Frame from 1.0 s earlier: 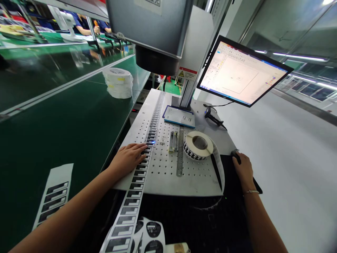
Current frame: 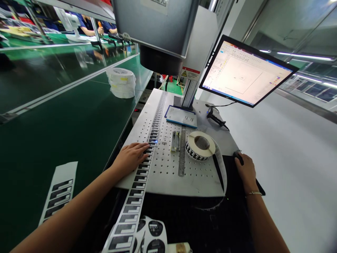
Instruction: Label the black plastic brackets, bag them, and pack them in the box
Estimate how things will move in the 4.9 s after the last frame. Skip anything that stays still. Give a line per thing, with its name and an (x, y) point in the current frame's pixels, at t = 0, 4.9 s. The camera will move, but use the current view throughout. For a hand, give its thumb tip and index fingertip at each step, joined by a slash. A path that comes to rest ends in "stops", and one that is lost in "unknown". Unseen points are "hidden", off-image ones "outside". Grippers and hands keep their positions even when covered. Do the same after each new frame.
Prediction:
left hand: (148, 154)/(151, 145) (150, 138)/(155, 134)

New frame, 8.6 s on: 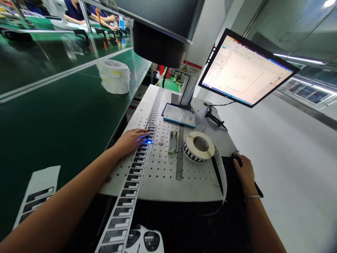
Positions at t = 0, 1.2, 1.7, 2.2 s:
short strip of black labels: hidden (143, 140) (147, 137) (100, 147)
left hand: (145, 138)/(150, 133) (150, 135)/(151, 127) (151, 134)/(149, 130) (85, 159)/(79, 149)

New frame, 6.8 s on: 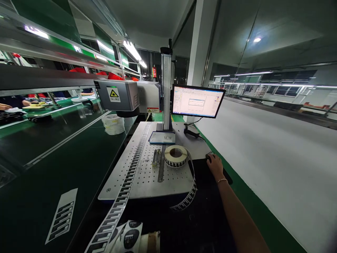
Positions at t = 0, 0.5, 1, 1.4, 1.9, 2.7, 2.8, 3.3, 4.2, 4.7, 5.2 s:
short label strip with long blank end: (63, 215) (63, 215) (63, 215) (63, 215) (63, 215) (63, 215) (63, 215) (58, 225) hidden hidden hidden
right hand: (209, 160)/(209, 155) (209, 160)/(208, 155) (208, 157)/(208, 152) (127, 184)/(124, 177) outside unknown

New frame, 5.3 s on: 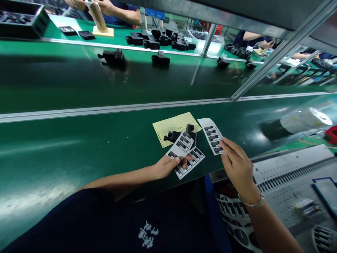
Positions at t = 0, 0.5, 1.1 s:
short label strip with long blank end: (212, 136) (184, 129) (184, 156)
short strip of four black labels: (180, 147) (186, 158) (183, 163)
short strip of black labels: (190, 162) (190, 171) (187, 173)
left hand: (179, 158)/(193, 160) (186, 167)/(193, 171) (188, 166)/(189, 156)
right hand: (224, 152)/(219, 142) (199, 142)/(193, 141) (197, 153)/(188, 144)

